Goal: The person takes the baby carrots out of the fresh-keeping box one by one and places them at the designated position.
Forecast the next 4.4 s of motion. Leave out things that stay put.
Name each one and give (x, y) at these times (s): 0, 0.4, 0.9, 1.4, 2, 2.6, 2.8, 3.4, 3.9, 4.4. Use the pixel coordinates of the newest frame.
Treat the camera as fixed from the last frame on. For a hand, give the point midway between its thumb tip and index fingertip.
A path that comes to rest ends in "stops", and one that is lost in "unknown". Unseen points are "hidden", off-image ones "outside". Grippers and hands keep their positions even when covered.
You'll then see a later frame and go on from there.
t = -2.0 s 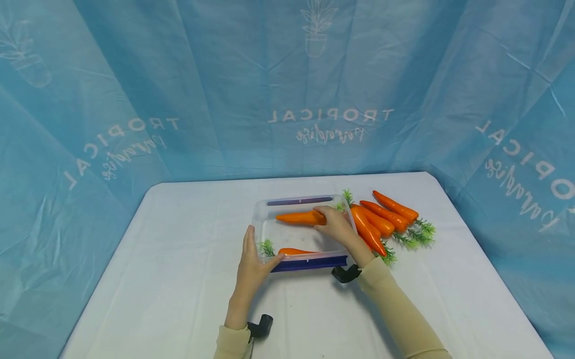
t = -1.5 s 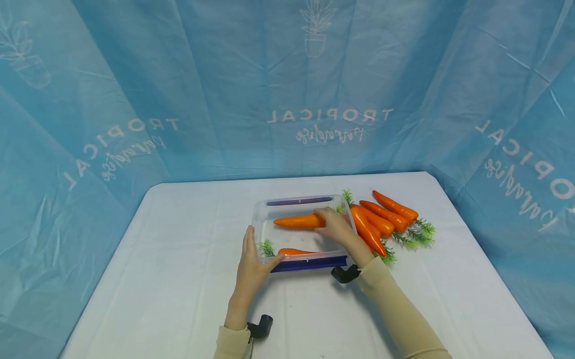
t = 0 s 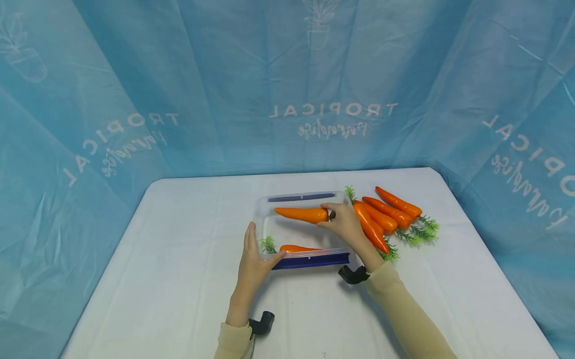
orange toy carrot with green leaves: (305, 214) (315, 213) (341, 204) (371, 201) (381, 209) (380, 214) stops
right hand: (311, 214) (323, 214) (349, 208) (376, 208) (387, 216) (385, 221) (384, 221) (384, 221) (376, 212) (344, 212)

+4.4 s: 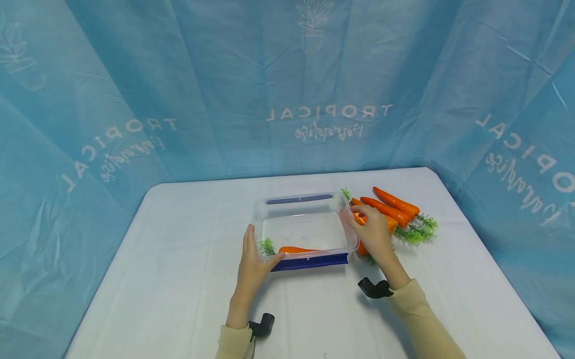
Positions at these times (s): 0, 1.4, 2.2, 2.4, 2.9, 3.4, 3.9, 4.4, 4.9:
orange toy carrot with green leaves: (297, 250) (297, 250) (293, 250) (293, 250) (295, 246) (299, 227) (336, 203) (376, 199) (386, 200)
right hand: (341, 212) (284, 239) (287, 248) (287, 248) (286, 246) (290, 226) (327, 203) (365, 196) (378, 198)

